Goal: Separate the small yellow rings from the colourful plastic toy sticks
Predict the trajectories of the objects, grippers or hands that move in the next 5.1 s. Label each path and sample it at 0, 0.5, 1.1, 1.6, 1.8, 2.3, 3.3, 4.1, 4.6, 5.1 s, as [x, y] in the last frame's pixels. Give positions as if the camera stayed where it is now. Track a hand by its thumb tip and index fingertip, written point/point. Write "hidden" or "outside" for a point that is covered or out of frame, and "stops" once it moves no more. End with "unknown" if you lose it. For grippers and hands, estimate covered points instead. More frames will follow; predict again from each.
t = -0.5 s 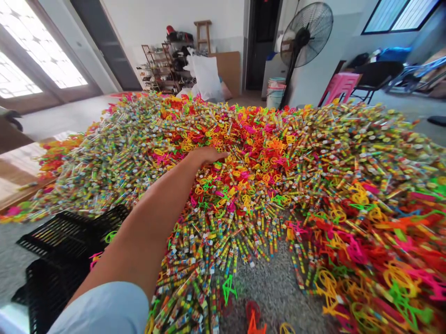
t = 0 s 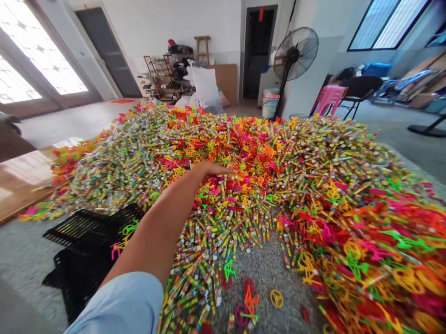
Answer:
colourful toy stick: hidden outside outside outside outside outside outside [299, 309] outside outside
handful of colourful plastic toy pieces: [224, 178] [230, 242] [236, 280] hidden hidden hidden hidden hidden hidden hidden
left hand: [232, 171]/[222, 167] [237, 238]/[236, 220] outside [296, 297]/[300, 266] [294, 261]/[303, 237] [269, 242]/[277, 226] outside/[436, 151] [235, 297]/[241, 263] [224, 264]/[218, 258] [200, 290]/[207, 256]

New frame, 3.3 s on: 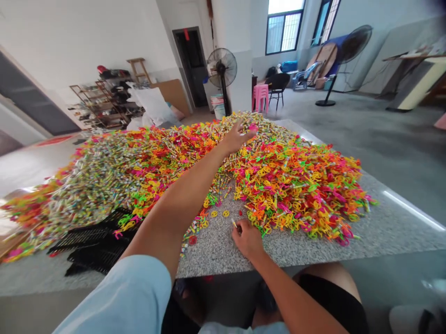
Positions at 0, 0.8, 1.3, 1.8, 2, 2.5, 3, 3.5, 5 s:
colourful toy stick: [234, 224] [231, 210] [223, 234] [223, 240] [223, 242] [222, 243] [210, 228] [211, 231] [216, 229]
green plastic ring piece: hidden hidden hidden hidden hidden hidden [189, 221] [206, 225] [209, 224]
left hand: [248, 130]/[244, 123] [197, 217]/[198, 203] [189, 207]/[186, 208] [178, 223]/[179, 209] [166, 214]/[168, 214] [158, 212]/[160, 213] [190, 220]/[193, 218] [201, 223]/[206, 221] [206, 229]/[213, 233]
right hand: [237, 228]/[236, 227] [232, 212]/[232, 210] [223, 237]/[224, 237] [223, 242]/[225, 241] [223, 244]/[224, 243] [221, 244]/[223, 244] [209, 228]/[211, 223] [216, 230]/[217, 231] [219, 230]/[217, 227]

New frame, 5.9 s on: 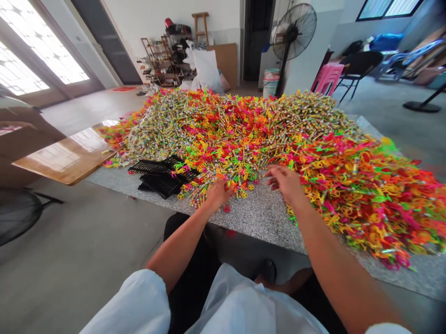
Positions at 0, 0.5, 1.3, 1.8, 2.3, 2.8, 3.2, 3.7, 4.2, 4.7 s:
pink plastic ring piece: hidden [216, 183] [236, 189] [243, 184] [247, 186] [248, 187] [248, 188] [250, 190] [266, 185] hidden
colourful toy stick: hidden hidden [240, 199] [251, 193] [254, 193] [255, 195] [254, 196] [255, 199] [272, 193] hidden
left hand: [231, 188]/[228, 187] [218, 184]/[217, 183] [238, 182]/[236, 185] [245, 186]/[243, 187] [247, 187]/[245, 190] [248, 189]/[247, 192] [248, 189]/[247, 192] [252, 191]/[249, 195] [248, 185]/[246, 188] [247, 191]/[248, 188]

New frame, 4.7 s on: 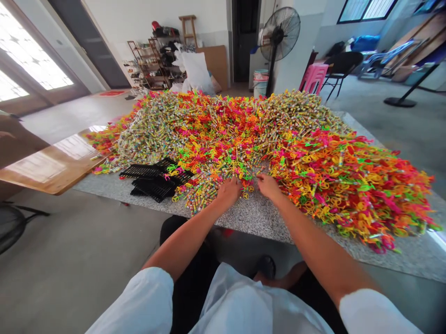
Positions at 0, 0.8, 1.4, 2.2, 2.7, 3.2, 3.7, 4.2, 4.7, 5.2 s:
orange-red plastic ring piece: hidden [223, 191] [240, 189] [243, 187] [244, 190] [245, 191] [249, 191] [247, 196] [253, 206] hidden
colourful toy stick: hidden hidden [247, 193] [248, 194] [247, 196] [249, 196] [251, 197] [250, 203] [257, 212] hidden
left hand: [241, 190]/[242, 187] [229, 191]/[225, 189] [236, 184]/[237, 185] [240, 183]/[243, 189] [242, 188]/[241, 190] [244, 189]/[242, 193] [249, 195]/[249, 189] [252, 199]/[252, 202] [255, 211]/[258, 208] [253, 182]/[251, 176]
right hand: [259, 179]/[255, 176] [249, 173]/[251, 173] [249, 191]/[249, 192] [250, 194]/[251, 192] [251, 194]/[249, 196] [253, 193]/[252, 195] [253, 197]/[253, 197] [253, 201]/[252, 202] [258, 208]/[259, 211] [299, 143]/[298, 137]

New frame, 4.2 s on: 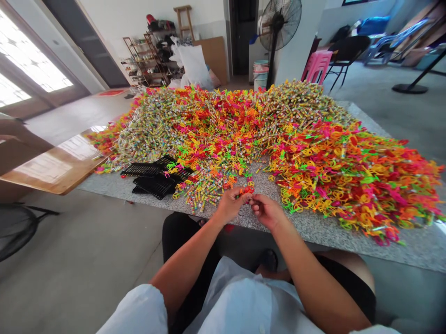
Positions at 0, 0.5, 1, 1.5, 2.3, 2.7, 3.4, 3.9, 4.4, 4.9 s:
orange-red plastic ring piece: [246, 191] [253, 201] hidden hidden hidden hidden hidden hidden hidden hidden
colourful toy stick: [249, 198] [257, 207] hidden hidden hidden hidden hidden hidden hidden hidden
green plastic ring piece: hidden hidden hidden hidden [250, 176] [256, 177] [259, 179] hidden hidden hidden
left hand: [251, 195]/[252, 197] [255, 206]/[258, 203] [253, 177]/[251, 171] [241, 180]/[245, 176] [252, 175]/[252, 179] [256, 179]/[256, 184] [255, 177]/[256, 182] [232, 182]/[228, 182] [226, 181]/[225, 181] [235, 183]/[233, 181]
right hand: [252, 196]/[252, 197] [258, 203]/[258, 206] [299, 135]/[299, 129] [256, 171]/[255, 168] [258, 186]/[260, 182] [261, 187]/[262, 185] [265, 183]/[266, 186] [258, 161]/[256, 162] [245, 170]/[245, 168] [245, 176]/[247, 177]

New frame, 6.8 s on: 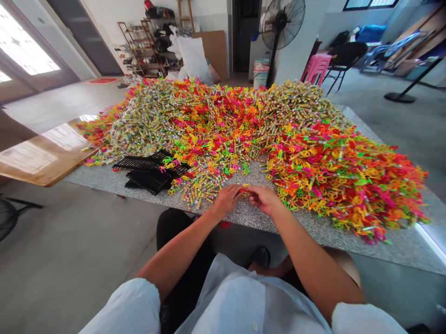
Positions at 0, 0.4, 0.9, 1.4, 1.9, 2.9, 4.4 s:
green plastic ring piece: hidden hidden hidden hidden [228, 172] [238, 178] [252, 173]
colourful toy stick: hidden hidden hidden hidden [236, 180] [244, 185] [259, 177]
left hand: [243, 194]/[246, 189] [246, 197]/[249, 189] [249, 174]/[249, 170] [219, 179]/[219, 175] [227, 170]/[227, 172] [234, 176]/[235, 178] [236, 180]/[235, 178]
right hand: [248, 188]/[248, 190] [252, 188]/[252, 192] [281, 148]/[282, 143] [245, 165]/[246, 163] [238, 183]/[240, 182] [243, 186]/[245, 186] [262, 172]/[266, 173]

